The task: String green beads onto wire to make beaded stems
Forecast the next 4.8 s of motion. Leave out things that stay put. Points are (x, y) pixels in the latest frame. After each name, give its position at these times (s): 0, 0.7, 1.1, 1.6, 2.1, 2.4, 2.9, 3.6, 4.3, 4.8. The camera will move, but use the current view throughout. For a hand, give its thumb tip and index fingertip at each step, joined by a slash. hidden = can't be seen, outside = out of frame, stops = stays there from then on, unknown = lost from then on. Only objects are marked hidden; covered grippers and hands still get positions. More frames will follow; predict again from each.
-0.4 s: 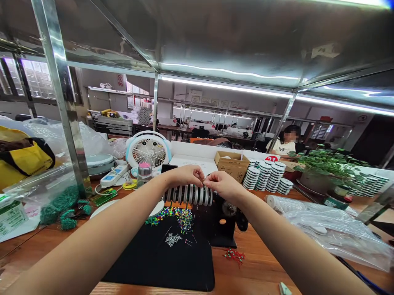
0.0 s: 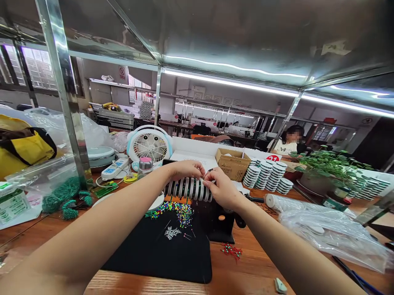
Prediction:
right hand: (206, 182)/(206, 185) (207, 182)/(205, 185) (205, 184)/(205, 187) (205, 181)/(208, 182) (203, 175)/(204, 179) (206, 172)/(205, 172) (177, 225)/(175, 224) (172, 215)/(170, 213) (207, 176)/(207, 180) (203, 177)/(204, 181)

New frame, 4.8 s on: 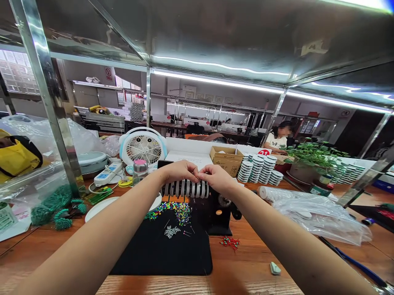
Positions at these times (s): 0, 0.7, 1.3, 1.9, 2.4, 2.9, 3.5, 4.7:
left hand: (200, 183)/(199, 180) (198, 183)/(198, 179) (195, 174)/(199, 173) (194, 173)/(199, 173) (198, 173)/(202, 172) (202, 194)/(212, 184) (207, 177)/(210, 175) (199, 197)/(209, 195)
right hand: (198, 175)/(199, 179) (198, 177)/(200, 181) (197, 179)/(196, 181) (196, 181)/(196, 183) (198, 177)/(199, 179) (213, 182)/(203, 183) (205, 190)/(207, 169) (200, 175)/(200, 178)

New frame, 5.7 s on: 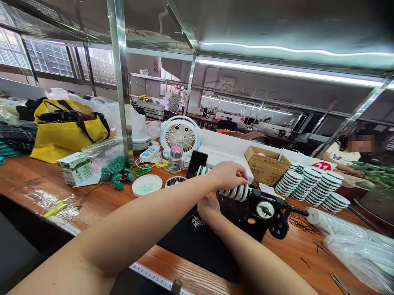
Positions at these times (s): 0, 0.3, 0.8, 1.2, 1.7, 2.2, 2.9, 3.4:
left hand: (247, 183)/(246, 183) (247, 182)/(246, 182) (252, 178)/(248, 181) (252, 179)/(250, 182) (253, 179)/(249, 182) (254, 179)/(249, 183) (245, 173)/(244, 170) (246, 174)/(245, 171)

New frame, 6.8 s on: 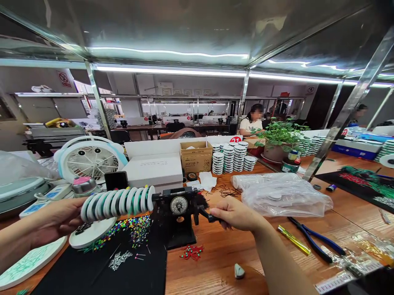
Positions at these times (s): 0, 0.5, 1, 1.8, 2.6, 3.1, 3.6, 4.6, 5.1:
stack of white spools wound with green cord: hidden (124, 204) (129, 207) (129, 207) (109, 209) (107, 209) (114, 207) (115, 208) (12, 215)
black winding machine crank handle: (211, 217) (207, 211) (206, 194) hidden (202, 191) stops
right hand: (212, 211)/(221, 225) (207, 218)/(205, 220) (208, 201)/(203, 196) (149, 219)/(149, 186) (134, 220)/(130, 189) (128, 236)/(133, 185) (137, 227)/(136, 186) (133, 220)/(131, 192) (15, 230)/(30, 223)

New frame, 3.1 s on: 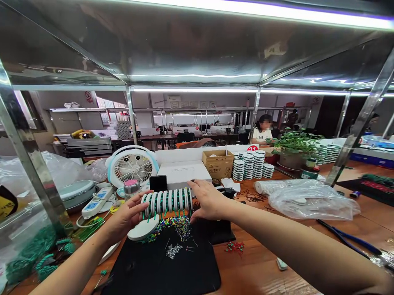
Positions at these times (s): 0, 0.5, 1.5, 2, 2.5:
stack of white spools wound with green cord: (167, 202) (171, 201) (171, 202) (115, 200) (277, 209)
left hand: (151, 202)/(153, 191) (155, 201)/(156, 191) (149, 233)/(147, 207) unknown
right hand: (190, 223)/(186, 183) (194, 217)/(188, 183) (189, 211)/(184, 189) (123, 210)/(126, 206) (302, 198)/(288, 187)

